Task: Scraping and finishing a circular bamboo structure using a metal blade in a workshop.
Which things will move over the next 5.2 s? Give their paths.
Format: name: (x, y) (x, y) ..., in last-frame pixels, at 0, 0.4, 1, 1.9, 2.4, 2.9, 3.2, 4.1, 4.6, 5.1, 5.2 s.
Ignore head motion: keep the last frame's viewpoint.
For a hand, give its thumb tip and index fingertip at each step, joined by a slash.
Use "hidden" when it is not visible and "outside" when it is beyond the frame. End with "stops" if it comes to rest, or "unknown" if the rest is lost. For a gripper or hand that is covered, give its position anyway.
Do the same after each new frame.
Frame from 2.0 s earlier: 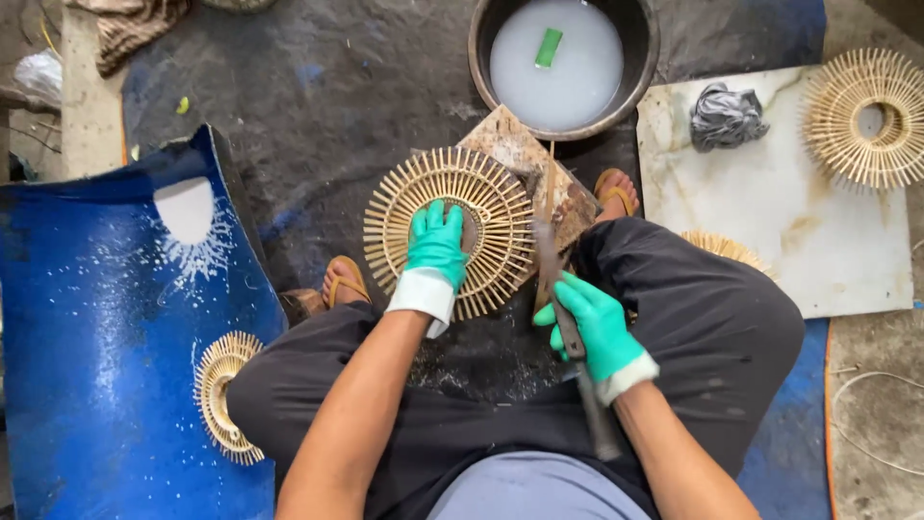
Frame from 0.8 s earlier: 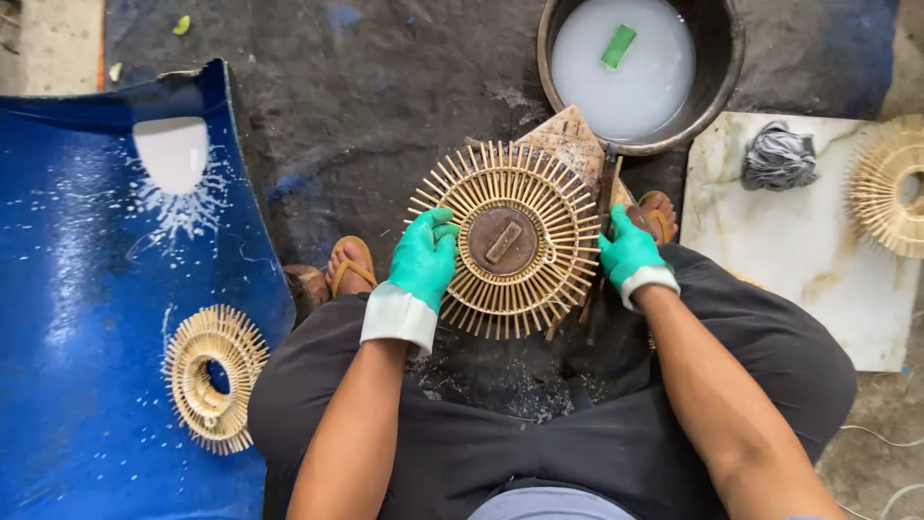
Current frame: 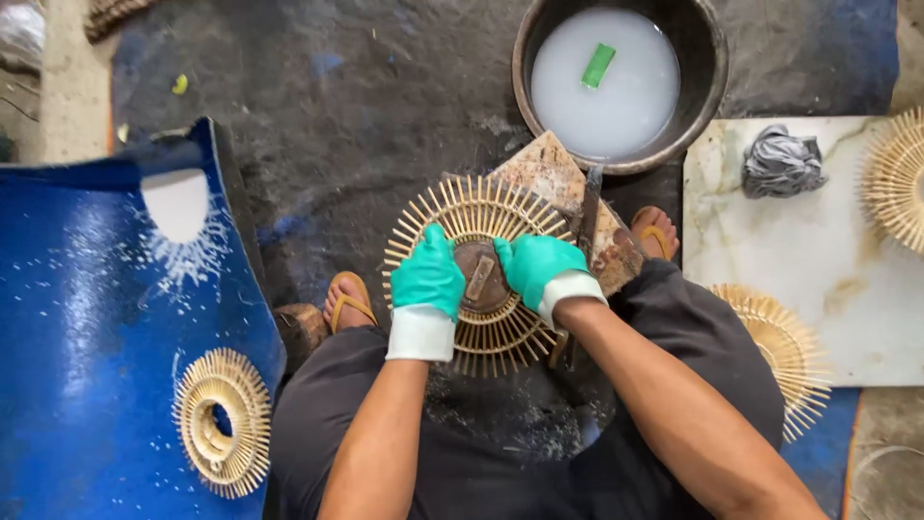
circular spoked bamboo frame with wooden hub: (481, 274) (487, 272) (498, 259) (490, 264) (508, 256) (504, 262) (507, 251) (513, 243) stops
long dark metal blade: (582, 253) (582, 253) (582, 253) (582, 253) (582, 253) (582, 253) (582, 253) (596, 252) (659, 261) (653, 439) (628, 440)
left hand: (449, 243)/(437, 240) (452, 252)/(438, 245) (434, 249)/(426, 228) (500, 287)/(447, 235) (447, 253)/(440, 230) (478, 254)/(477, 217) (519, 275)/(505, 224) (526, 275)/(507, 221) (527, 273)/(513, 220) (534, 267)/(513, 218) (534, 268)/(513, 220)
right hand: (494, 240)/(519, 266) (486, 225)/(525, 252) (607, 156)/(618, 186) (489, 233)/(509, 231) (585, 171)/(600, 202) (546, 259)/(565, 294) (643, 192)/(650, 226) (598, 257)/(601, 262) (662, 232)/(630, 251) (653, 382)/(626, 352) (627, 383)/(601, 357)

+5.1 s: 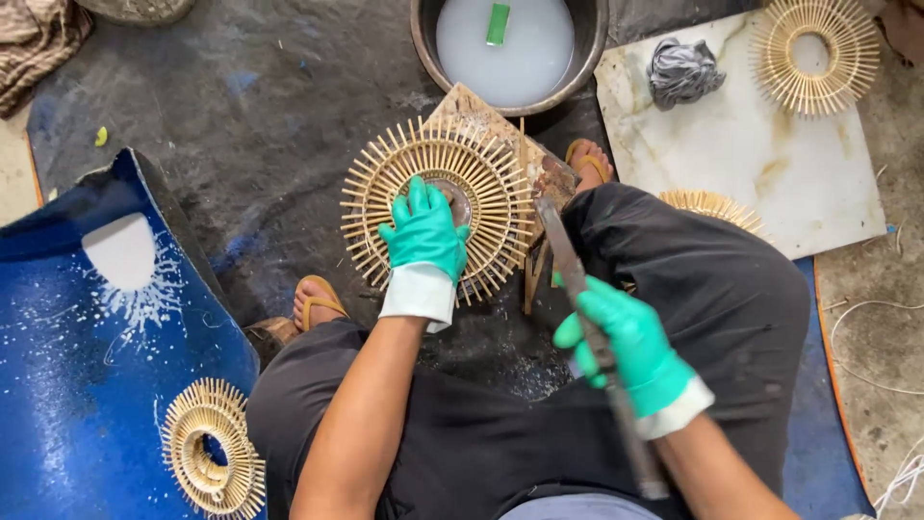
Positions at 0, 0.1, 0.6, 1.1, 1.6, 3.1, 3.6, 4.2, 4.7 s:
circular spoked bamboo frame with wooden hub: (436, 211) (435, 208) (438, 207) (445, 214) (439, 228) (446, 238) (437, 230) (447, 229) (447, 222)
long dark metal blade: (601, 348) (583, 358) (651, 231) (532, 202) (518, 202) stops
left hand: (467, 229)/(434, 187) (467, 230)/(434, 189) (464, 234)/(448, 188) (456, 219)/(448, 187) (448, 222)/(428, 213) (416, 250)/(380, 222) (457, 247)/(414, 193) (447, 252)/(409, 192) (447, 250)/(398, 196)
right hand: (589, 295)/(562, 279) (569, 306)/(544, 292) (635, 214)/(626, 184) (542, 227)/(551, 184) (504, 131)/(524, 138) (457, 131)/(489, 141) (469, 177)/(494, 193) (479, 176)/(514, 201) (469, 146)/(501, 162)

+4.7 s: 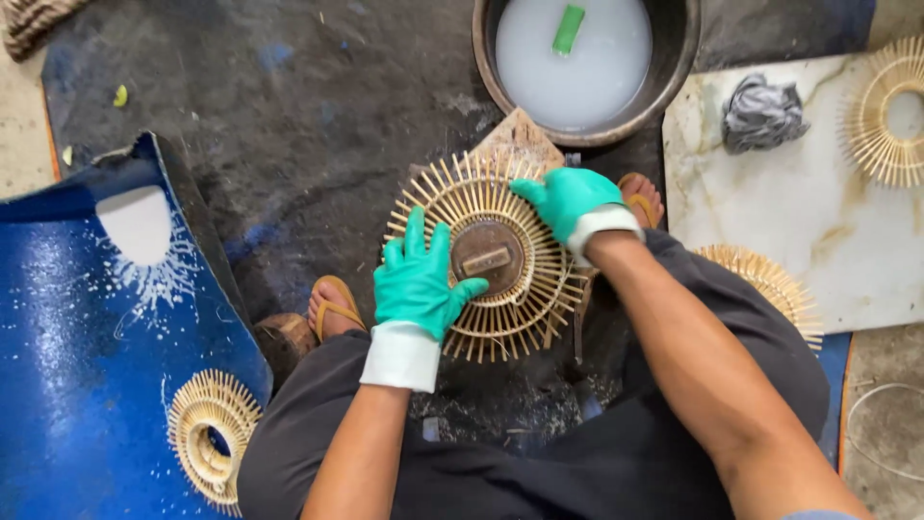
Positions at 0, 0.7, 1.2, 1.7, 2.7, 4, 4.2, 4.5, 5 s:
circular spoked bamboo frame with wooden hub: (485, 257) (463, 286) (470, 286) (466, 274) (481, 255) (480, 243) (487, 237) (479, 234) (481, 288)
left hand: (480, 289)/(436, 221) (443, 291)/(387, 243) (472, 302)/(409, 226) (467, 306)/(415, 220) (477, 301)/(431, 218) (460, 287)/(389, 239) (436, 270)/(404, 251) (443, 271)/(423, 236) (444, 351)/(416, 319)
right hand: (524, 179)/(553, 197) (528, 190)/(554, 204) (478, 210)/(509, 213) (511, 206)/(544, 226) (544, 182)/(563, 217) (553, 197)/(562, 243) (564, 195)/(574, 240) (513, 218)/(527, 258) (591, 274)/(617, 268)

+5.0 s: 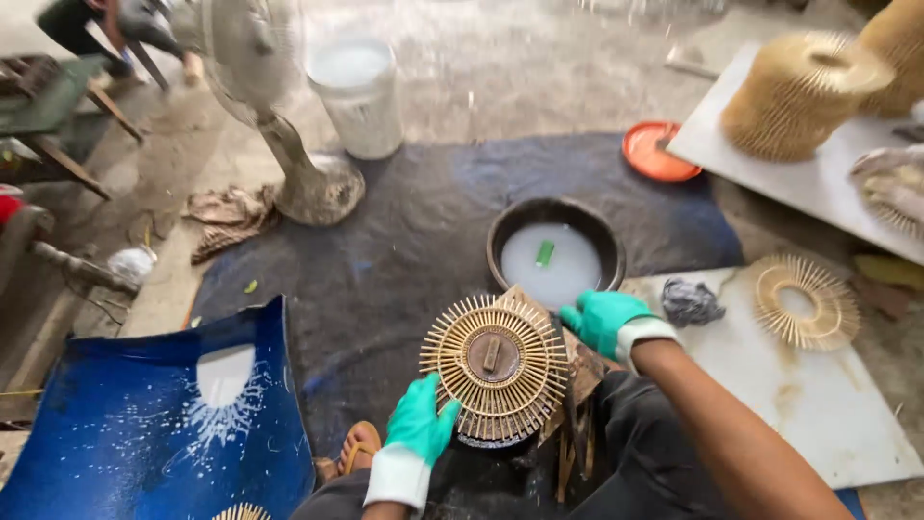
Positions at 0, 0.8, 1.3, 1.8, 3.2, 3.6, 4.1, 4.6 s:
circular spoked bamboo frame with wooden hub: (492, 364) (501, 312) (501, 312) (501, 312) (501, 312) (484, 301) (488, 285) (509, 285)
left hand: (457, 403)/(438, 373) (568, 415)/(519, 353) (622, 409)/(608, 346) (765, 385)/(748, 279) (439, 391)/(409, 354) (462, 350)/(442, 307) (488, 328)/(474, 279) (498, 326)/(486, 279)
right hand: (566, 319)/(586, 324) (407, 430)/(419, 375) (747, 239)/(724, 235) unknown

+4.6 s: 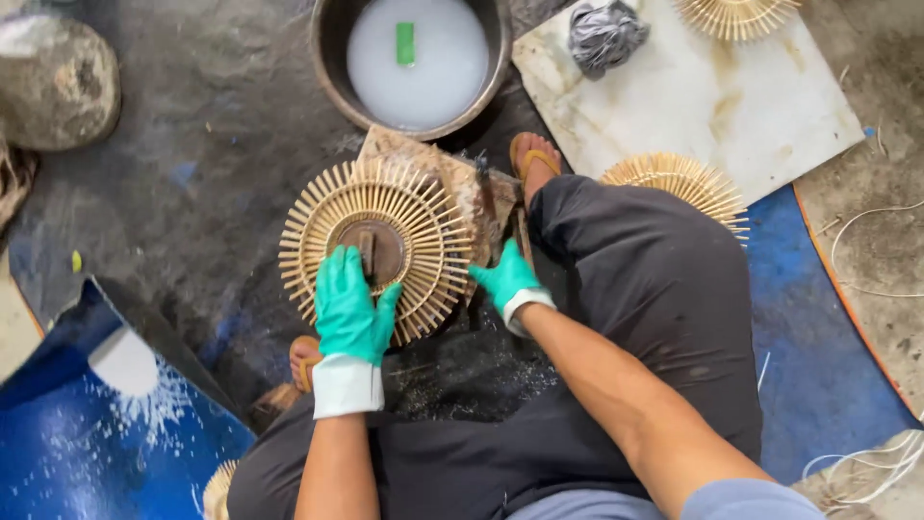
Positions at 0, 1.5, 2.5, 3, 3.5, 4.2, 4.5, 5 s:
circular spoked bamboo frame with wooden hub: (374, 250) (359, 283) (374, 263) (375, 265) (379, 270) (376, 269) (369, 278) (364, 282)
long dark metal blade: (488, 224) (450, 247) (455, 191) (451, 169) (443, 195) (433, 193) (442, 182) (421, 199)
thin bamboo stick: hidden (365, 293) (498, 213) (496, 204) (493, 223) (487, 221) (488, 215) (481, 214)
left hand: (396, 289)/(351, 249) (318, 291)/(325, 276) (400, 283)/(361, 249) (399, 294)/(369, 252) (404, 301)/(382, 260) (401, 297)/(356, 252) (396, 298)/(349, 262) (391, 302)/(358, 261)
right hand: (472, 264)/(514, 230) (448, 293)/(442, 277) (462, 222)/(490, 218) (463, 216)/(484, 218) (459, 233)/(479, 231) (453, 233)/(474, 233) (458, 225)/(481, 225) (444, 232)/(473, 221)

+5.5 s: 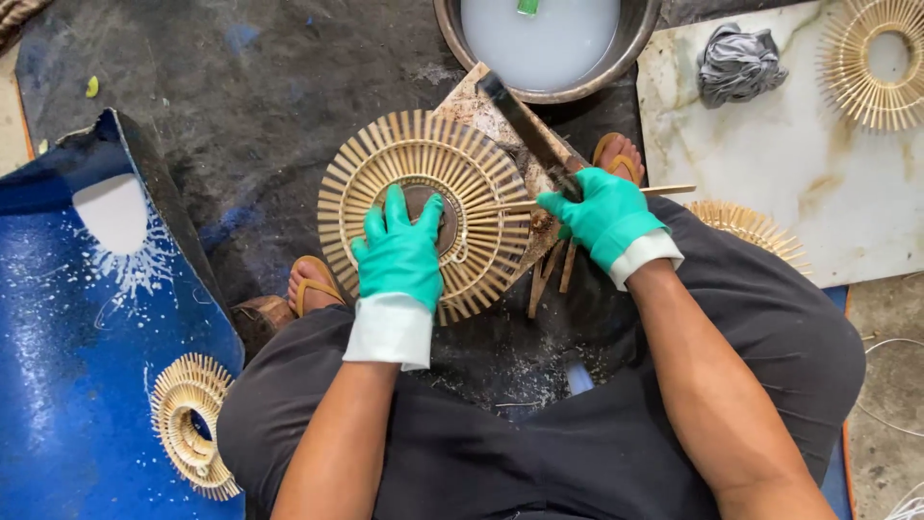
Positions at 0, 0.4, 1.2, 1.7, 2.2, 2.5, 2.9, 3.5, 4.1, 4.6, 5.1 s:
circular spoked bamboo frame with wooden hub: (424, 215) (424, 207) (424, 209) (429, 209) (430, 208) (428, 215) (427, 212) (440, 208) stops
long dark metal blade: (540, 147) (529, 143) (547, 146) (591, 394) (574, 386) (629, 283) (564, 158) (572, 153) (564, 154) (762, 304) (727, 294)
thin bamboo stick: (582, 199) (582, 194) (581, 201) (554, 351) (542, 335) (574, 275) (588, 214) (603, 208) (598, 209) (574, 270) (567, 273)
left hand: (441, 251)/(433, 195) (447, 244)/(419, 185) (445, 242)/(410, 183) (450, 243)/(412, 198) (450, 243)/(418, 202) (444, 235)/(428, 198) (456, 243)/(414, 184) (460, 245)/(422, 182) (460, 251)/(442, 191) stops
right hand: (541, 199)/(563, 195) (534, 198)/(567, 195) (540, 200)/(566, 206) (573, 329)/(540, 360) (556, 332)/(528, 359) (597, 274)/(588, 280) (548, 209)/(567, 213) (558, 204)/(583, 214) (556, 206)/(580, 216) (600, 266)/(582, 249) (562, 268)/(550, 257)

